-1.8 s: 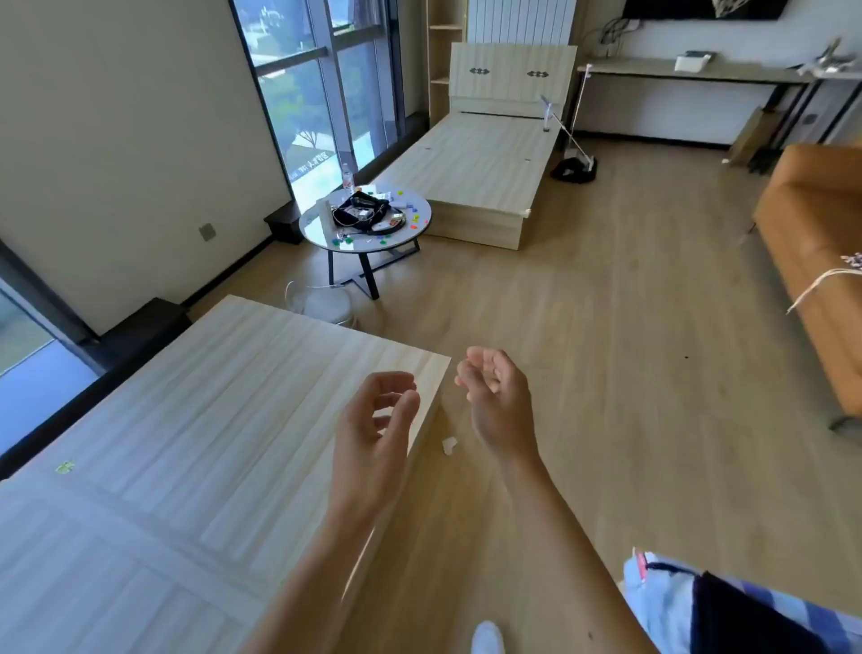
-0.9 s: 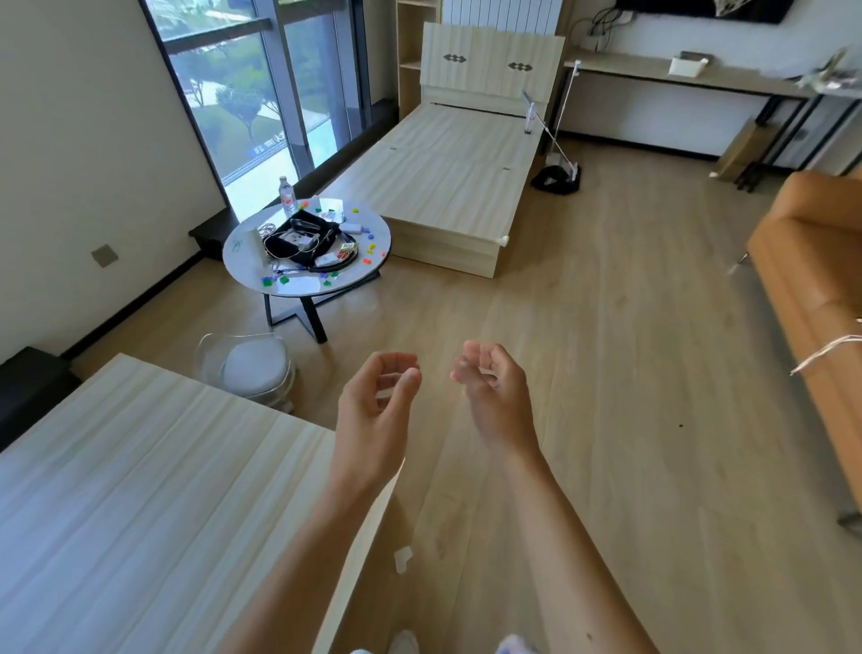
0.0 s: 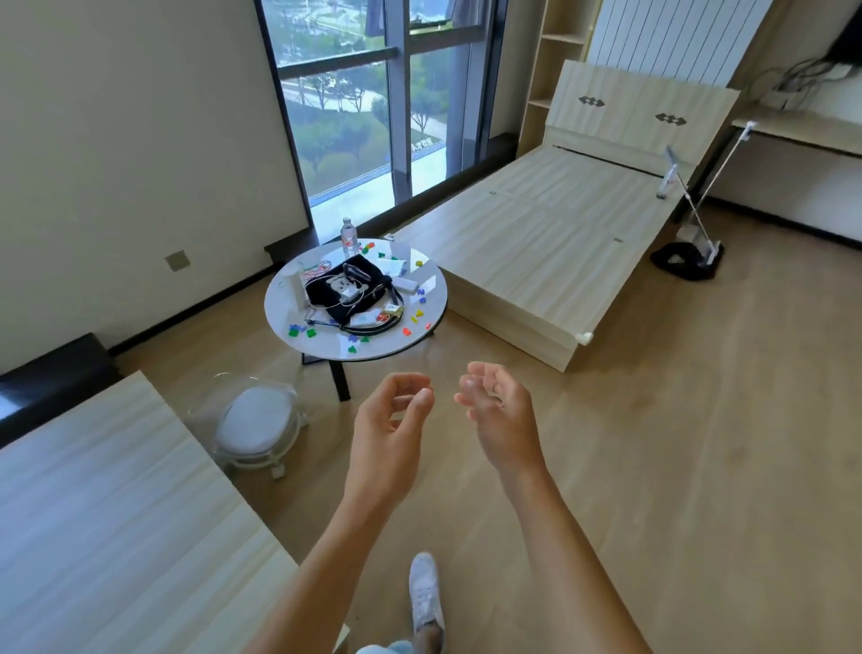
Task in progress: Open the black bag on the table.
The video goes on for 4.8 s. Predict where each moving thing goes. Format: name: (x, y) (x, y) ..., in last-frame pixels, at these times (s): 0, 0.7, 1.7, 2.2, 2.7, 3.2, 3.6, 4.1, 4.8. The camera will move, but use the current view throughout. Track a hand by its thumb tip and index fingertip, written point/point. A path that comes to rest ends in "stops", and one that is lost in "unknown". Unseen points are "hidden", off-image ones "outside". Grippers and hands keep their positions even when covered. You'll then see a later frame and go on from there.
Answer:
left hand: (427, 389)/(435, 383) (432, 233)/(435, 234) (397, 192)/(399, 192) (382, 217)/(385, 215) (381, 284)/(382, 287) (370, 295)/(369, 296) (374, 292)/(371, 294) (369, 292)/(368, 294) (343, 319)/(345, 320)
right hand: (463, 379)/(463, 369) (446, 243)/(445, 241) (403, 207)/(402, 205) (383, 225)/(380, 225) (381, 273)/(378, 269) (377, 297)/(372, 290) (374, 292)/(374, 290) stops

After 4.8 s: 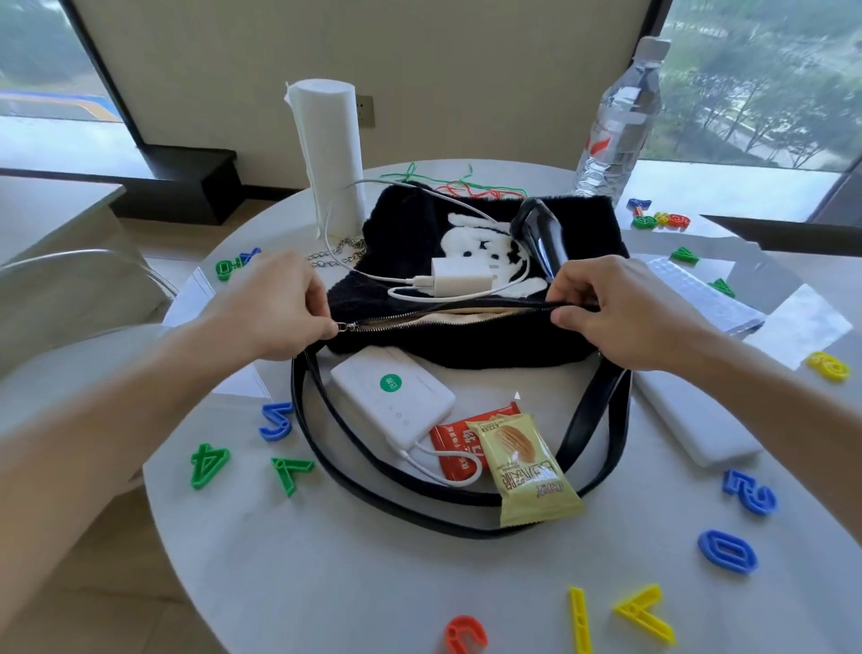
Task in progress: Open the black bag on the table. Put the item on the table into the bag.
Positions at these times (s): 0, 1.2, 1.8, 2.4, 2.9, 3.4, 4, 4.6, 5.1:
black furry shoulder bag: (471, 276) (473, 276) (491, 278) (496, 278) (481, 290) (461, 276) (474, 274) (482, 263) (482, 263)
black electric shaver: (541, 237) (529, 216) (815, 277) (784, 308) stops
white charger with cable: (461, 276) (461, 276) (461, 276) (461, 276) (462, 276) (454, 289) (480, 303) (513, 275) (479, 302)
left hand: (336, 328)/(325, 334) (418, 287)/(432, 267) (417, 307)/(427, 284) (424, 315)/(430, 289) (416, 303)/(419, 291) (407, 298)/(410, 280) (391, 244)/(416, 240) (452, 118)/(434, 129) (552, 180)/(549, 256)
right hand: (552, 309)/(556, 312) (526, 232)/(550, 226) (783, 268)/(804, 261) (747, 294)/(795, 303) (474, 297)/(444, 241) (451, 321)/(445, 291) (468, 305)/(452, 247) (465, 255)/(466, 241) (515, 166)/(515, 234)

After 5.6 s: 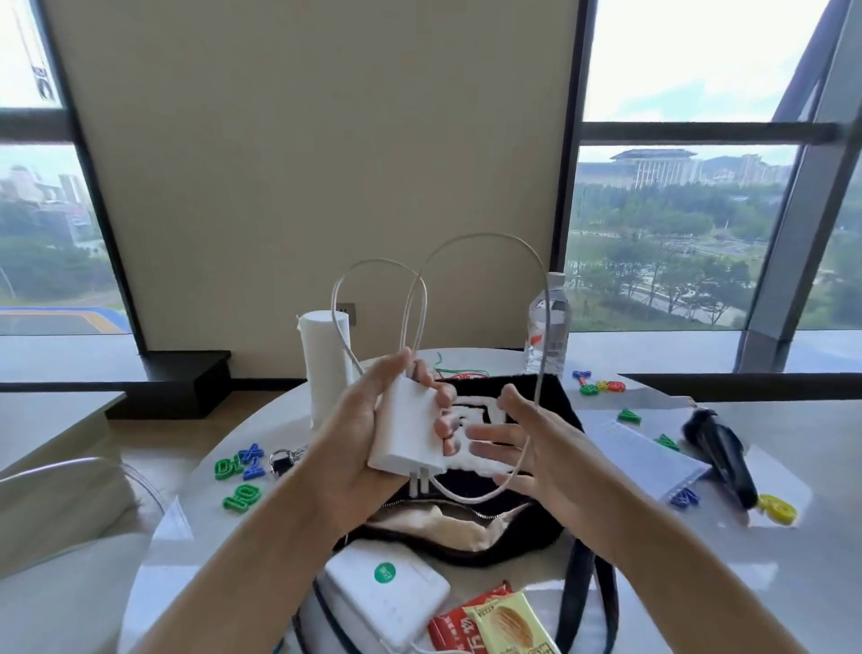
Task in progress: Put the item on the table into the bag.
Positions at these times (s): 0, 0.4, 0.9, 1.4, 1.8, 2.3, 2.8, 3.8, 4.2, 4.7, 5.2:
black furry shoulder bag: (471, 472) (471, 472) (471, 472) (471, 472) (471, 472) (461, 473) (431, 475) (410, 438) (435, 458) (432, 475) (442, 484)
white charger with cable: (408, 427) (459, 512) (513, 436) (503, 420) (545, 430) (534, 455) (461, 464) hidden hidden hidden hidden
yellow and red snack packets: (497, 626) (497, 626) (497, 626) (497, 626) (497, 626) (497, 626) (497, 626) (497, 626) (497, 626) (497, 626) (467, 643)
left hand: (423, 354)/(434, 384) (508, 451)/(510, 466) (559, 459)/(507, 392) (540, 409)/(518, 368) (451, 434)/(466, 419) (419, 465)/(424, 462) (419, 440)/(437, 398) (393, 449)/(434, 382) (390, 462)/(429, 400) (399, 480)/(432, 414) (394, 485)/(431, 420)
right hand: (493, 392)/(482, 401) (442, 412)/(445, 406) (545, 365)/(544, 389) (489, 377)/(472, 356) (557, 378)/(548, 379) (526, 404)/(516, 416) (437, 427)/(435, 429) (496, 468)/(503, 434) (453, 482)/(449, 473) (411, 539)/(430, 537) outside/(482, 595)

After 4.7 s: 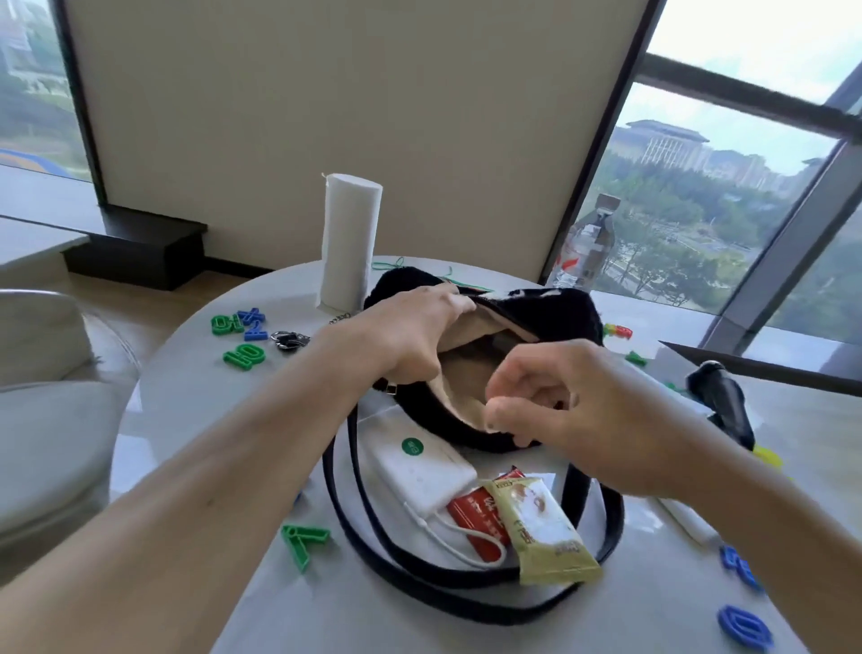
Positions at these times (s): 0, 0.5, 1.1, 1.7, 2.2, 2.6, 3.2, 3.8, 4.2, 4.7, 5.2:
black furry shoulder bag: (485, 357) (491, 369) (507, 376) (488, 391) (481, 361) (496, 349) (485, 352) (486, 358) (482, 359) (500, 354) (501, 353)
yellow and red snack packets: (529, 523) (507, 514) (513, 495) (556, 341) (523, 370) hidden hidden hidden hidden hidden hidden
white power bank with green sticker: (419, 458) (419, 458) (419, 458) (419, 458) (419, 458) (419, 458) (419, 458) (418, 457) (553, 411) (538, 392) (525, 375)
left hand: (428, 365)/(470, 307) (423, 368)/(469, 312) (474, 356)/(509, 357) (543, 328)/(543, 324) (421, 352)/(432, 341) (433, 364)/(458, 313) (422, 370)/(455, 320) (429, 349)/(459, 348) (432, 361)/(463, 339) (440, 329)/(473, 296) (442, 331)/(486, 299)
right hand: (482, 407)/(488, 412) (486, 534)/(520, 479) (536, 538)/(531, 491) (545, 383)/(564, 336) (513, 385)/(528, 365) (455, 335)/(451, 319) (456, 362)/(457, 355) (409, 480)/(455, 451) (541, 391)/(549, 421) (455, 334)/(480, 350) (477, 350)/(481, 331)

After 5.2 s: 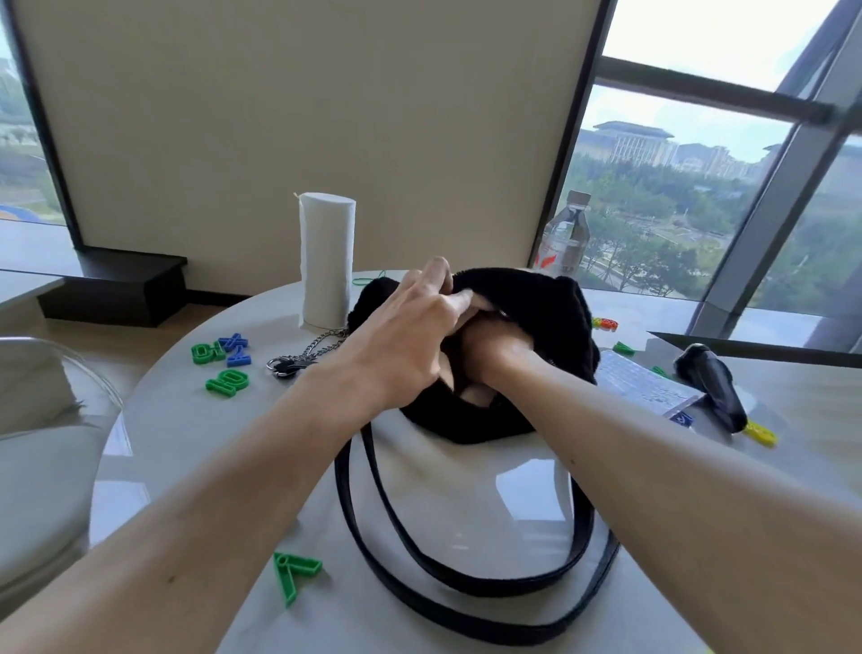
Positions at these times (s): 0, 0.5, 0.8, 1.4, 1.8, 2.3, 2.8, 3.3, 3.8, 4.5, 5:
black furry shoulder bag: (485, 353) (475, 359) (480, 359) (487, 356) (482, 360) (484, 352) (470, 368) (477, 375) stops
white power bank with green sticker: (511, 373) (498, 359) (498, 359) (498, 359) hidden hidden hidden hidden hidden hidden hidden
white phone: (682, 479) (682, 479) (685, 469) (793, 402) (527, 378) hidden hidden hidden hidden hidden hidden
white paper roll: (326, 260) (326, 260) (326, 260) (326, 260) (326, 260) (326, 260) (326, 260) (317, 243) (330, 210) (499, 291) (507, 256)
left hand: (425, 338)/(465, 302) (421, 354)/(460, 326) (418, 360)/(449, 345) (416, 344)/(427, 315) (432, 363)/(449, 309) (421, 354)/(451, 282) (430, 339)/(438, 334) (307, 301)/(325, 293) (191, 204)/(212, 201) (488, 211)/(509, 289) (555, 248)/(531, 234)
right hand: (464, 355)/(467, 336) (579, 374)/(590, 375) (631, 461)/(673, 447) (689, 374)/(714, 376) (457, 355)/(497, 365) (433, 363)/(429, 331) (458, 333)/(452, 336) (326, 237)/(326, 191) (341, 190)/(348, 133) (603, 258)/(624, 151) (537, 285)/(524, 232)

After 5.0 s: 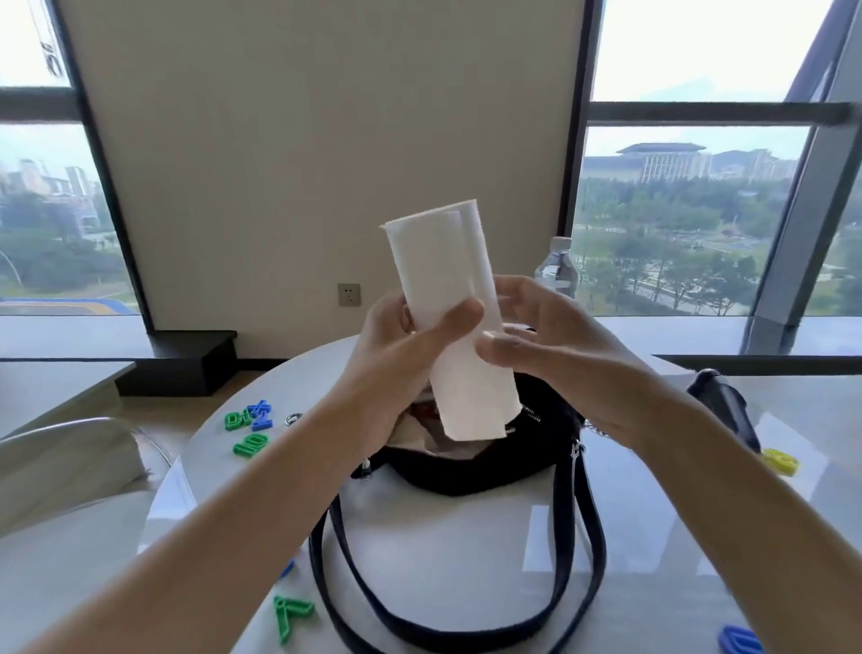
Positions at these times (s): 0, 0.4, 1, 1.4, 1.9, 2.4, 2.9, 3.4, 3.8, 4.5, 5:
black furry shoulder bag: (471, 438) (468, 420) (480, 407) (476, 378) (481, 404) (481, 410) (482, 410) (481, 404) (479, 408) (486, 375) (478, 408)
white paper roll: (451, 321) (552, 273) (443, 356) (443, 359) (442, 364) (442, 369) (442, 369) (442, 369) hidden hidden hidden
clear plastic water bottle: (556, 270) (556, 270) (556, 270) (556, 270) (556, 270) (556, 270) (556, 284) (587, 192) (458, 362) (460, 396) (461, 415)
left hand: (480, 313)/(475, 298) (433, 374)/(435, 377) (429, 393)/(407, 381) (418, 385)/(420, 340) (415, 390)/(432, 364) (439, 377)/(452, 374) (447, 358)/(439, 346) (418, 380)/(420, 371) (426, 397)/(420, 327) (408, 388)/(429, 303) (415, 438)/(436, 371)
right hand: (470, 345)/(469, 297) (527, 300)/(563, 270) (451, 390)/(486, 357) (464, 363)/(456, 347) (452, 418)/(438, 391) (537, 281)/(586, 251) (534, 296)/(571, 289) (558, 217)/(601, 186) (449, 390)/(465, 322) (465, 387)/(443, 354) (486, 450)/(478, 385)

